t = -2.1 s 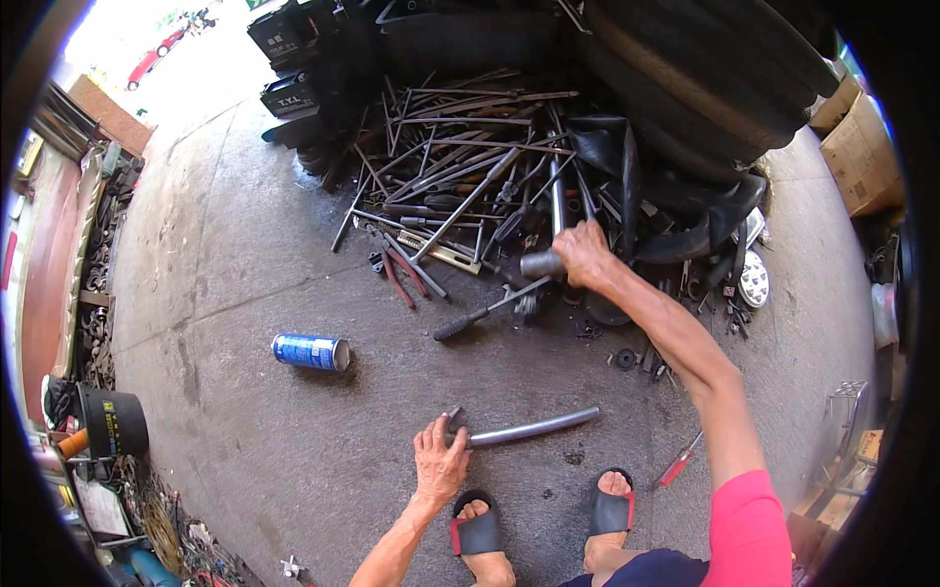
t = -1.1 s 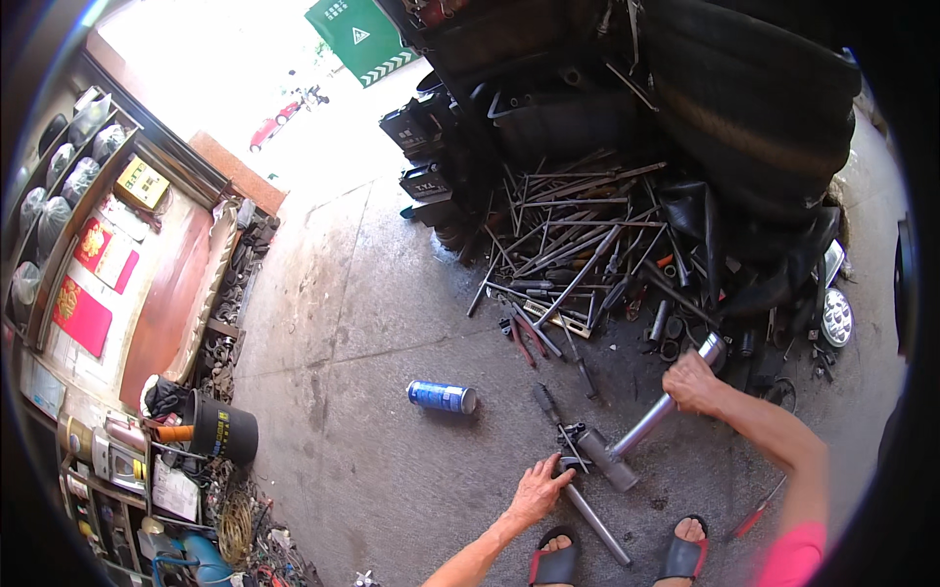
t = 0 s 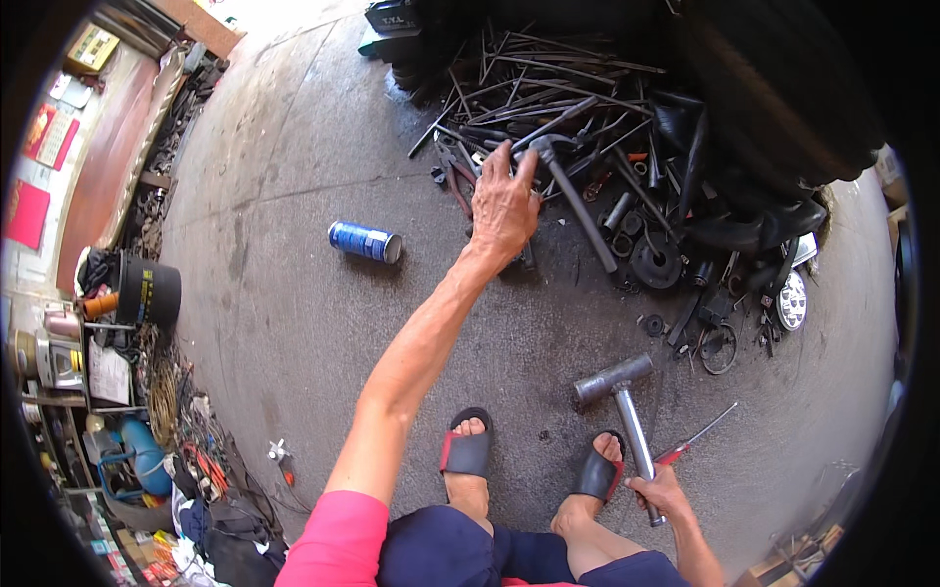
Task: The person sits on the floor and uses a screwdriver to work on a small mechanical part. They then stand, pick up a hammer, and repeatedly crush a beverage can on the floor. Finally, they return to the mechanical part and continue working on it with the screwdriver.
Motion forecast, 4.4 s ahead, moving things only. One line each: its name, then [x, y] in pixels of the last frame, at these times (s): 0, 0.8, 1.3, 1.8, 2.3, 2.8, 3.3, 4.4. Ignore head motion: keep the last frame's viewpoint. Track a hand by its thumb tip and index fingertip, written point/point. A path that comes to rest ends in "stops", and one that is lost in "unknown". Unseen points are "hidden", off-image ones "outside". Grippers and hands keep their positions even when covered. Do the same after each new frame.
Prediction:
blue spray can: [364, 242] [353, 237] [352, 242] [352, 242] [352, 242] [352, 242] [352, 242] [259, 217]
steel sledgehammer with cylindrical head: [630, 423] [635, 424] [614, 419] [520, 381] [220, 243] [405, 277] [445, 325] [510, 304]
left hand: [534, 194]/[533, 153] [383, 285]/[371, 262] [569, 418]/[570, 428] [552, 387]/[542, 396] [301, 246]/[299, 258] [435, 286]/[429, 292] [482, 341]/[480, 355] [278, 241]/[255, 232]
right hand: [628, 483]/[638, 485] [628, 481]/[639, 482] [611, 481]/[617, 478] [529, 474]/[539, 467] [350, 355]/[354, 331] [425, 345]/[430, 349] [479, 404]/[485, 405] [572, 329]/[588, 325]

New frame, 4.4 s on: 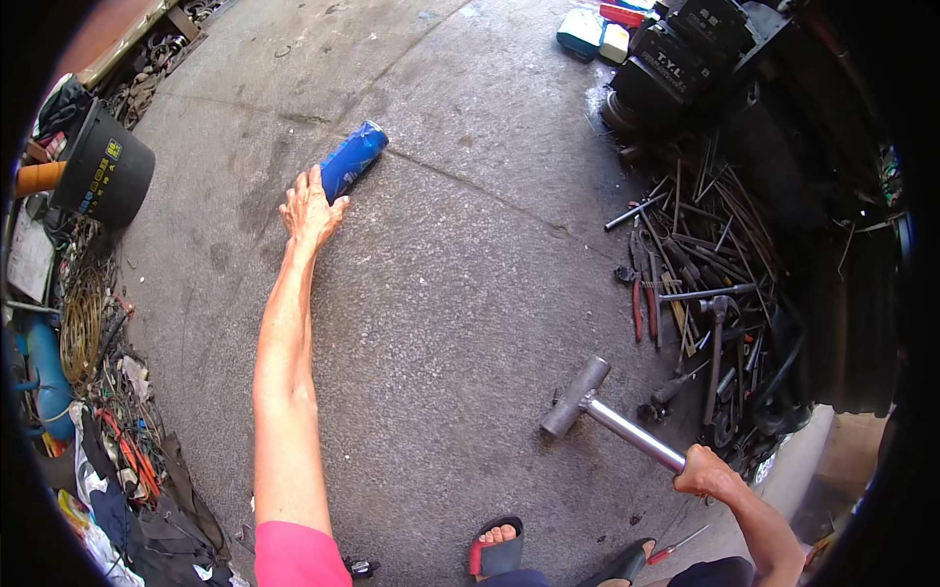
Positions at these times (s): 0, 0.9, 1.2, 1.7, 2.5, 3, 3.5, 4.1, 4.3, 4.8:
blue spray can: [351, 160] [511, 332] stops
steel sledgehammer with cylindrical head: [624, 429] [557, 430] [565, 442] [646, 340] [494, 423] [556, 383] [541, 375] [546, 422] [544, 423] [553, 422]
left hand: [345, 203]/[311, 166] [444, 333]/[442, 291] [578, 484]/[571, 487] [656, 478]/[645, 444] [521, 469]/[518, 470] [592, 478]/[588, 462] [547, 435]/[539, 437] [549, 468]/[530, 470] [479, 405]/[472, 415] [575, 480]/[568, 480]
right hand: [688, 481]/[690, 475] [550, 504]/[560, 508] [545, 512]/[547, 518] [580, 497]/[581, 465] [498, 490]/[498, 491] [541, 505]/[541, 495] [517, 452]/[514, 466] [515, 496]/[519, 501] [518, 496]/[526, 503] [537, 501]/[541, 495]

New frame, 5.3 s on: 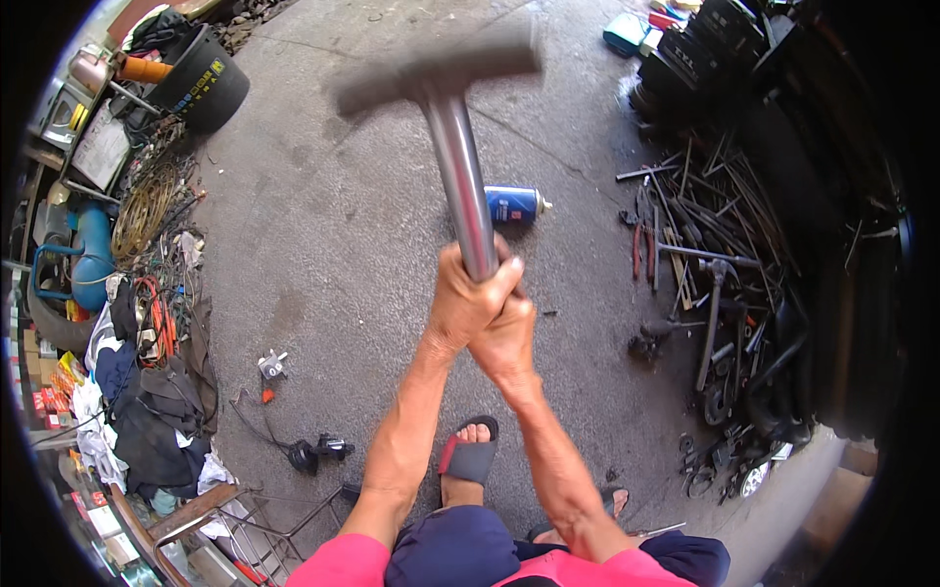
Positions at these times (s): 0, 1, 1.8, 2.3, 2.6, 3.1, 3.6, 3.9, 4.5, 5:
blue spray can: [510, 205] [510, 205] [510, 205] [510, 205] [510, 205] [510, 205] [510, 205] [510, 205] [510, 205] [587, 76]
steel sledgehammer with cylindrical head: [460, 169] [552, 255] [571, 325] [571, 352] [572, 345] [573, 338] [555, 314] [538, 316] [540, 352] [548, 360]
left hand: [516, 264]/[511, 274] [577, 353]/[571, 351] [567, 384]/[560, 384] [558, 370]/[538, 366] [448, 247]/[428, 233] [439, 258]/[423, 240] [415, 308]/[403, 280] [463, 237]/[454, 218] [526, 86]/[543, 53] [552, 103]/[538, 98]
right hand: [456, 304]/[471, 287] [532, 373]/[539, 363] [535, 391]/[533, 399] [522, 419]/[529, 425] [531, 419]/[540, 425] [520, 401]/[527, 414] [520, 373]/[520, 388] [511, 381]/[510, 384] [516, 399]/[512, 411] [518, 402]/[516, 418]

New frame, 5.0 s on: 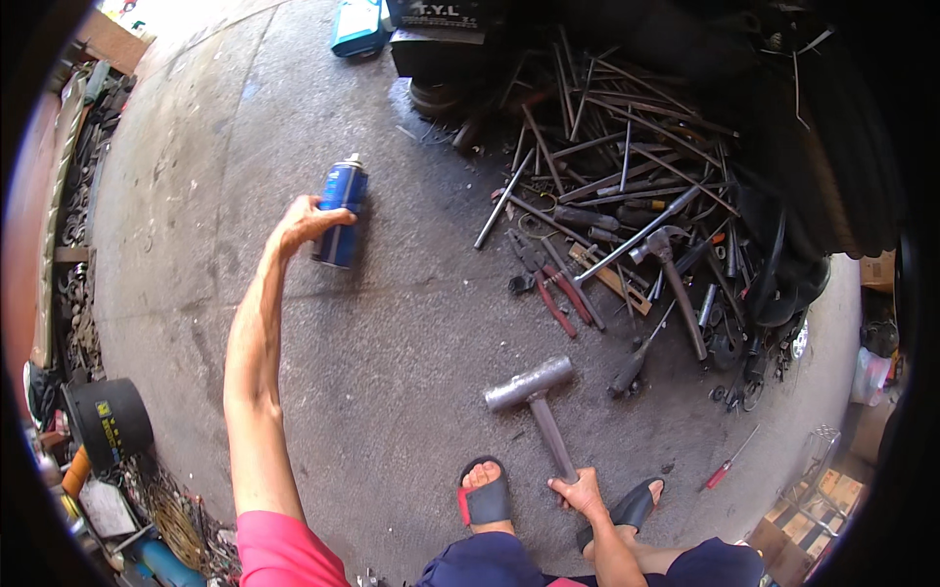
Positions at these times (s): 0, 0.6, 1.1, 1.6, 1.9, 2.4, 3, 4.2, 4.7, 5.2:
blue spray can: [341, 213] [380, 317] [311, 364] stops
steel sledgehammer with cylindrical head: [548, 426] [543, 414] [535, 421] [292, 406] [404, 333] [449, 389] [317, 381] [332, 392] [352, 426] [202, 443]
left hand: [347, 219]/[332, 211] [375, 309]/[351, 290] [565, 428]/[551, 433] [432, 436]/[418, 455] [445, 348]/[436, 364] [484, 407]/[480, 414] [341, 393]/[338, 399] [382, 399]/[376, 408] [407, 445]/[399, 450] [313, 460]/[312, 464]
right hand: [550, 482]/[558, 491] [547, 470]/[554, 480] [531, 488]/[534, 491] [411, 474]/[416, 421] [431, 419]/[433, 413] [469, 464]/[475, 461] [368, 443]/[370, 421] [391, 452]/[394, 435] [423, 495]/[426, 486] [342, 482]/[342, 462]

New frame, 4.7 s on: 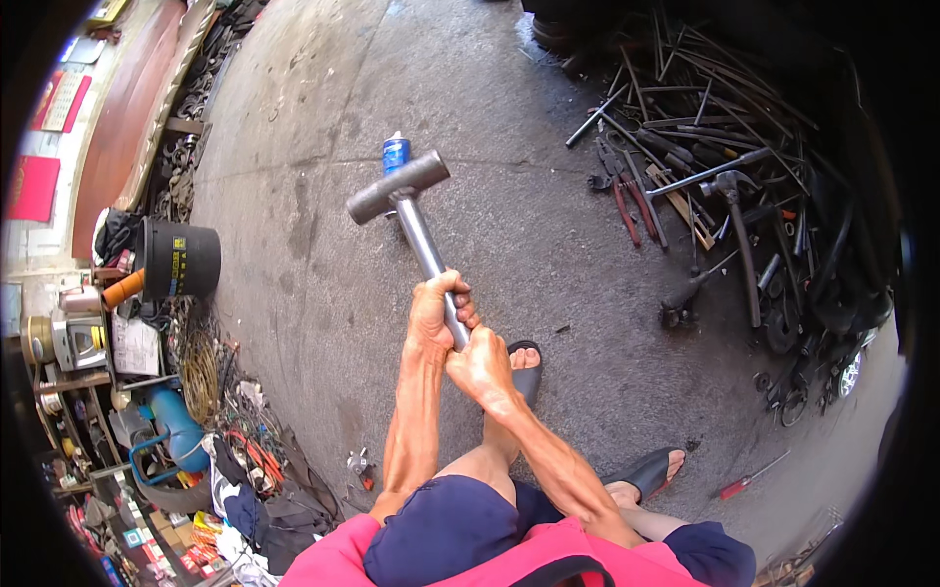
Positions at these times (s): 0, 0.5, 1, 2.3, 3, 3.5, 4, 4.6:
blue spray can: [397, 169] [397, 169] [397, 169] [397, 169] [314, 171] [356, 157] [611, 196] [748, 339]
steel sledgehammer with cylindrical head: [420, 239] [288, 200] [468, 250] [536, 270] [567, 269] [565, 267] [584, 287] [584, 287]
left hand: [461, 281]/[451, 285] [375, 240]/[372, 245] [500, 289]/[494, 293] [552, 308]/[546, 312] [339, 199]/[305, 197] [354, 187]/[380, 189] [562, 174]/[605, 206] [693, 361]/[697, 326]
right hand: [455, 347]/[461, 344] [387, 295]/[396, 277] [472, 333]/[476, 334] [512, 353]/[516, 359] [572, 345]/[583, 356] [565, 348]/[576, 358] [666, 285]/[672, 293] [727, 354]/[727, 300]

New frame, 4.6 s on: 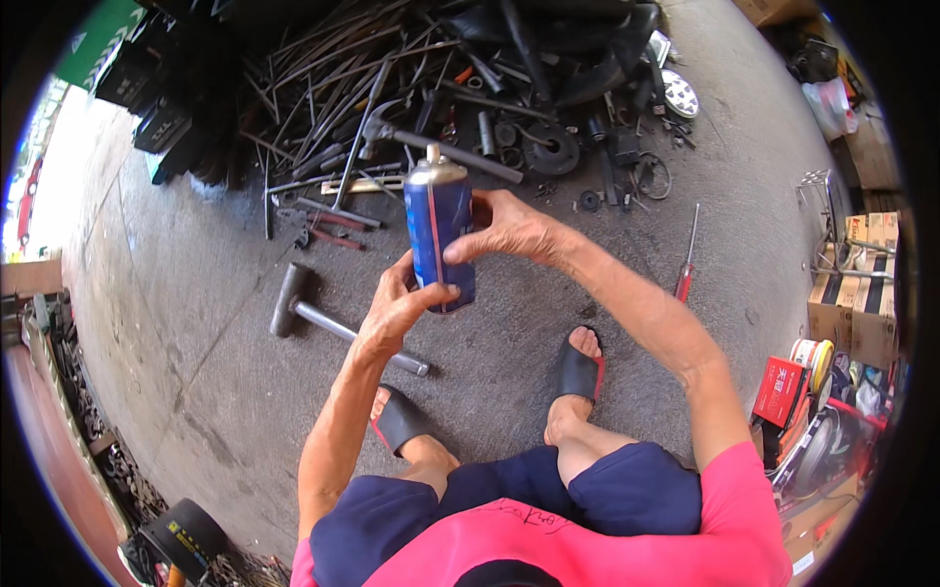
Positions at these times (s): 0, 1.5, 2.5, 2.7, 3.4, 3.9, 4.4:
blue spray can: [441, 235] hidden [558, 12] stops
claw hammer with metal handle: [438, 148] [438, 148] [438, 148] [438, 148] [438, 148] [438, 148] [423, 136]
left hand: [451, 288]/[446, 253] [356, 307]/[316, 293] [384, 290]/[354, 267] [378, 299]/[351, 271] [339, 345]/[320, 312] [339, 339]/[323, 314] [341, 334]/[327, 312]
right hand: [455, 258]/[441, 210] [511, 243]/[515, 250] [482, 321]/[486, 311] [473, 305]/[477, 295] [548, 88]/[559, 73] [501, 86]/[510, 74] [435, 141]/[433, 130]

